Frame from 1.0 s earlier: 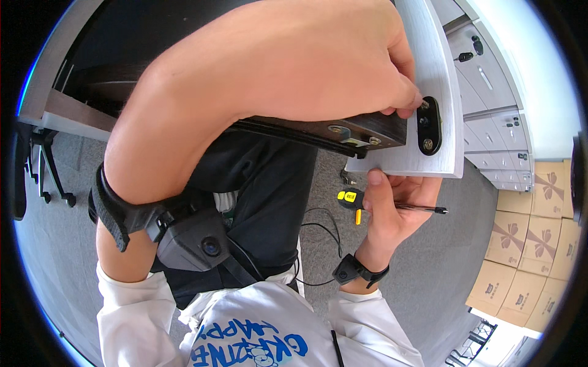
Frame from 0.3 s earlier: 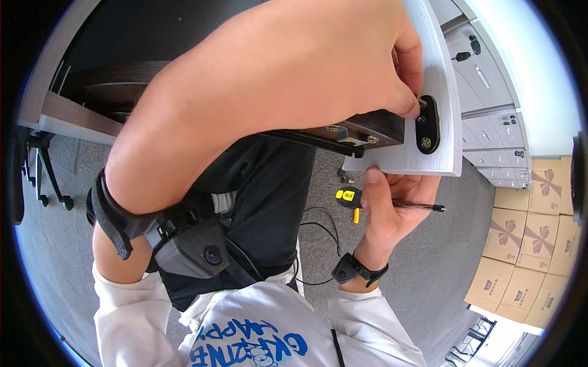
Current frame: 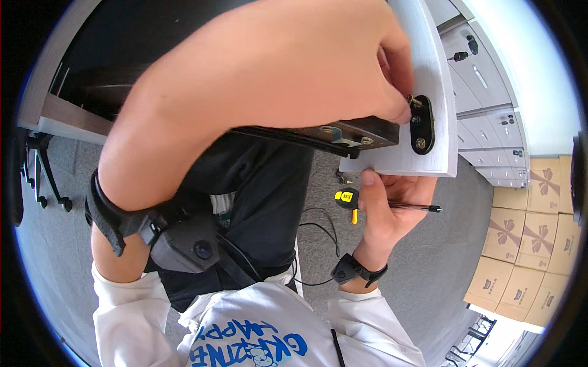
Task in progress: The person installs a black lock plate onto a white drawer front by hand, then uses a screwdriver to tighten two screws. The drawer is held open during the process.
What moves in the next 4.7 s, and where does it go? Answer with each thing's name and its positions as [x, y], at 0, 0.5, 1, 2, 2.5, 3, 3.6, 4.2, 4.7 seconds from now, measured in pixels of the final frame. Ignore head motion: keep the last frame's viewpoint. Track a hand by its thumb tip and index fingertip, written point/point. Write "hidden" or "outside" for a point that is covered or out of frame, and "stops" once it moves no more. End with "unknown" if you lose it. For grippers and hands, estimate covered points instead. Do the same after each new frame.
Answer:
large black and yellow screwdriver: [390, 204] [386, 203] [383, 202] [299, 295] [264, 94] [255, 84] [256, 71] [263, 70] [261, 68]
small brass screw: [415, 102] hidden hidden [415, 105] [415, 105] [415, 105] [423, 113] stops
left hand: [445, 106]/[440, 105] [423, 87]/[414, 92] [406, 91]/[386, 99] [240, 304]/[244, 254] [174, 136]/[150, 86] [159, 107]/[140, 61] [157, 84]/[159, 32] [166, 82]/[163, 31] [161, 83]/[162, 31]
right hand: [361, 176]/[405, 146] [354, 174]/[397, 146] [352, 174]/[395, 144] [482, 290]/[423, 251] [408, 132]/[453, 79] [409, 140]/[458, 91] [410, 145]/[463, 95] stops

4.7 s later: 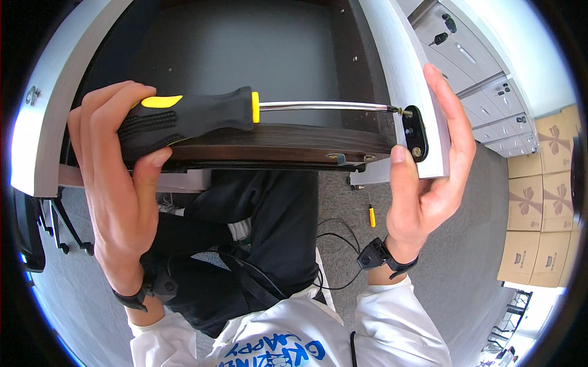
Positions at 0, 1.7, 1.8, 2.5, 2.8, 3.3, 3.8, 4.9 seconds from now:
large black and yellow screwdriver: [242, 107] [250, 94] [250, 94] [254, 90] [255, 95] [256, 81] [266, 77] [260, 86]
small brass screw: [405, 113] [405, 112] [406, 112] [409, 113] [407, 109] [402, 104] [408, 99] [414, 99]
left hand: [157, 138]/[145, 93] [168, 102]/[184, 89] [168, 104]/[183, 90] [193, 89]/[203, 86] [200, 100]/[202, 82] [192, 72]/[212, 51] [196, 75]/[207, 42] [216, 92]/[215, 69]
right hand: [400, 148]/[440, 85] [400, 144]/[440, 84] [400, 144]/[441, 84] [401, 145]/[441, 89] [400, 144]/[438, 89] [399, 136]/[433, 87] [402, 131]/[430, 84] [404, 129]/[438, 84]

